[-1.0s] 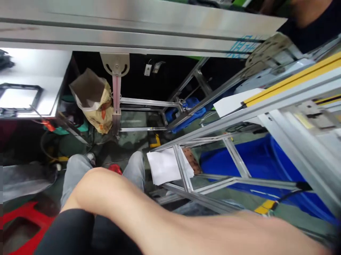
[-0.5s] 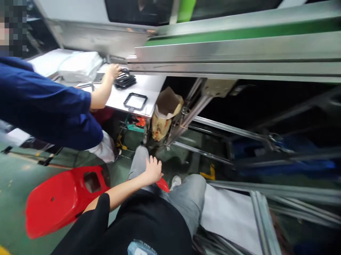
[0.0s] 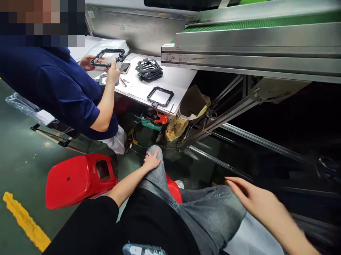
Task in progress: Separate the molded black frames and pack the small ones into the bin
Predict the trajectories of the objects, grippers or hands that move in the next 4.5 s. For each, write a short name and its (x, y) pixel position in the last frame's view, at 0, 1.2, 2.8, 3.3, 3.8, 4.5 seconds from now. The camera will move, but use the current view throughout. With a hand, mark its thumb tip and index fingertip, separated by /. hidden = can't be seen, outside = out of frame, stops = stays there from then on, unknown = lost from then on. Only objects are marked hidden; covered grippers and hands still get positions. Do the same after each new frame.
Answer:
left hand: (161, 160)/(157, 150) (156, 139)/(153, 138) (155, 141)/(150, 138) unknown

